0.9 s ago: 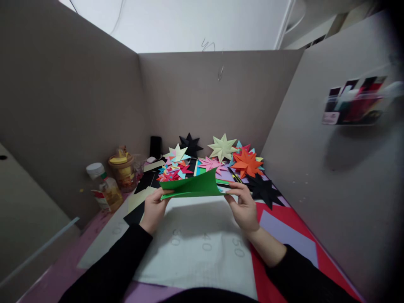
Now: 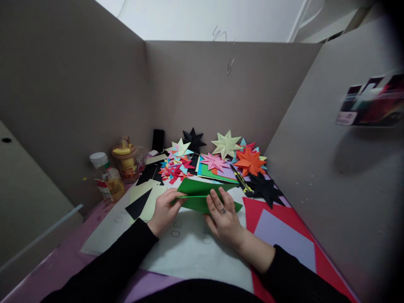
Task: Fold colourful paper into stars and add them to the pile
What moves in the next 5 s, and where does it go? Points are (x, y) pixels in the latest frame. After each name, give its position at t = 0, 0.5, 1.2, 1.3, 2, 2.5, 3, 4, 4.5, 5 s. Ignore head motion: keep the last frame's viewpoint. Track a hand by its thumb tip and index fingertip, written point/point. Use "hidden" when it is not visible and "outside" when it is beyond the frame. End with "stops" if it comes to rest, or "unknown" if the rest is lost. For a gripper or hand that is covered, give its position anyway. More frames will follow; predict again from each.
green paper sheet: (201, 196) (202, 195) (198, 201) (196, 198) (197, 203) (194, 204) (192, 204) (193, 201) (193, 200) (192, 205)
left hand: (184, 198)/(187, 199) (184, 196)/(185, 199) (183, 198)/(185, 198) (181, 195)/(180, 191) (179, 196)/(180, 193) stops
right hand: (209, 213)/(204, 198) (208, 213)/(199, 202) (196, 192)/(200, 197) (194, 187)/(198, 195) (197, 189)/(197, 192) (196, 194)/(195, 196) (197, 198)/(191, 196) (193, 203)/(189, 197) (193, 204)/(188, 196) (196, 198)/(192, 191)

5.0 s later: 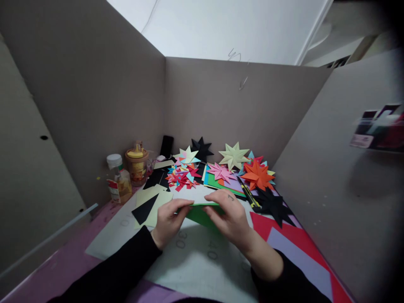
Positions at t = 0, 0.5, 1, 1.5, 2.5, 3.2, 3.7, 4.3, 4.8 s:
green paper sheet: (203, 215) (205, 203) (206, 203) (207, 206) (207, 217) (207, 219) (207, 219) (208, 229) (208, 219)
left hand: (189, 206)/(192, 203) (184, 193)/(181, 189) (185, 194)/(182, 190) (185, 195)/(183, 192) (191, 208)/(194, 206) (194, 210)/(196, 209) (194, 211)/(197, 209) (196, 212)/(200, 212) (187, 202)/(190, 201)
right hand: (208, 207)/(206, 200) (214, 193)/(218, 192) (216, 192)/(216, 198) (217, 191)/(218, 198) (207, 203)/(206, 206) (207, 203)/(204, 200) (207, 203)/(204, 201) (201, 209)/(197, 207) (205, 203)/(204, 196)

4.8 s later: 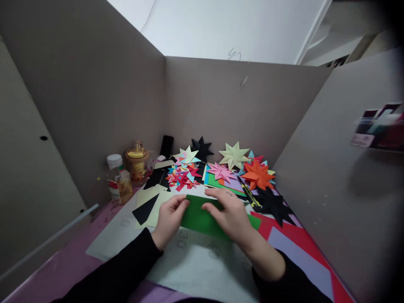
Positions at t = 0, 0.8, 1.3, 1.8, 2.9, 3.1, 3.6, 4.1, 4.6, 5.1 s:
green paper sheet: (210, 219) (209, 211) (208, 213) (208, 215) (208, 214) (202, 203) (198, 193) (198, 195) stops
left hand: (188, 202)/(191, 201) (183, 197)/(186, 196) (184, 197)/(184, 194) (183, 196)/(184, 193) (180, 194)/(181, 192) (172, 188)/(172, 185) (163, 182)/(162, 180) stops
right hand: (206, 203)/(205, 196) (218, 197)/(218, 202) (218, 199)/(219, 206) (218, 199)/(220, 207) (218, 199)/(218, 204) (228, 192)/(228, 197) (230, 178)/(231, 180) (232, 179)/(235, 183) (234, 181)/(238, 178) (232, 181)/(231, 174)

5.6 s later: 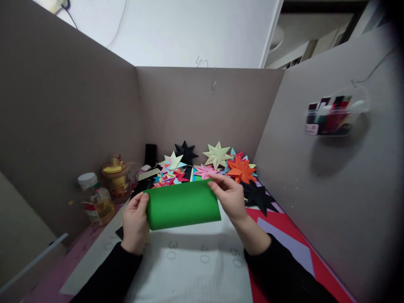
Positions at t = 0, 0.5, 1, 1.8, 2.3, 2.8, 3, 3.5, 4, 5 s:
green paper sheet: (183, 205) (189, 208) (194, 219) (194, 221) (196, 222) (197, 221) (197, 222) (195, 223) (193, 219) (181, 209)
left hand: (147, 195)/(146, 193) (159, 196)/(158, 196) (170, 207)/(167, 211) (176, 214)/(188, 209) (177, 216)/(192, 210) (187, 214)/(190, 213) (189, 212)/(192, 209) (203, 248)/(206, 226) (195, 241)/(199, 238) (176, 240)/(175, 239)
right hand: (209, 183)/(208, 176) (214, 184)/(215, 186) (213, 204)/(211, 204) (206, 207)/(200, 209) (203, 269)/(195, 243) (167, 298)/(160, 247) (183, 302)/(176, 247) (233, 266)/(226, 233) (205, 259)/(202, 228) (196, 242)/(195, 217)

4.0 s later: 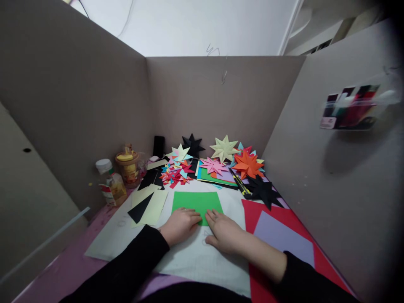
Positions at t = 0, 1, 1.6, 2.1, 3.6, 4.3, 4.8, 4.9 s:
green paper sheet: (196, 206) (186, 197) (185, 198) (183, 194) stops
pink paper star: (213, 166) (213, 166) (213, 166) (213, 166) (209, 162) (229, 136) (206, 148) (206, 149)
left hand: (197, 225)/(201, 223) (180, 223)/(179, 223) (174, 227)/(171, 228) (195, 211)/(198, 200) (189, 208)/(192, 201) (190, 208)/(193, 201) (190, 212)/(195, 204) (190, 213)/(195, 204)
right hand: (206, 241)/(205, 215) (198, 226)/(199, 205) (211, 214)/(212, 199) (233, 181)/(232, 175) (215, 166)/(213, 166) (234, 148)/(231, 149) (213, 150)/(213, 152) (213, 151)/(213, 153)

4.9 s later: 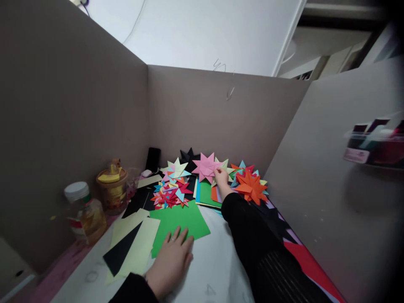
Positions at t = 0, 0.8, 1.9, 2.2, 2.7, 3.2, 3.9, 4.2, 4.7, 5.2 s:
yellow and black utility knife: hidden (243, 218) (233, 234) (233, 236) (224, 237) (225, 236) (231, 239) stops
pale yellow and black paper scraps: (129, 245) (129, 245) (129, 245) (129, 245) (129, 245) (129, 245) (129, 245) (121, 242) (118, 239) (119, 254)
left hand: (189, 255)/(194, 239) (193, 251)/(196, 239) (192, 246)/(192, 229) (192, 245)/(192, 228) (197, 247)/(197, 229) (197, 247)/(196, 229) (196, 260)/(194, 251) (146, 262)/(148, 251) (143, 255)/(147, 238) (165, 259)/(162, 233)
right hand: (214, 169)/(214, 171) (251, 235)/(252, 222) (239, 237)/(230, 226) (238, 239)/(229, 228) (227, 235)/(218, 227) (231, 237)/(222, 231) (238, 238)/(227, 231) stops

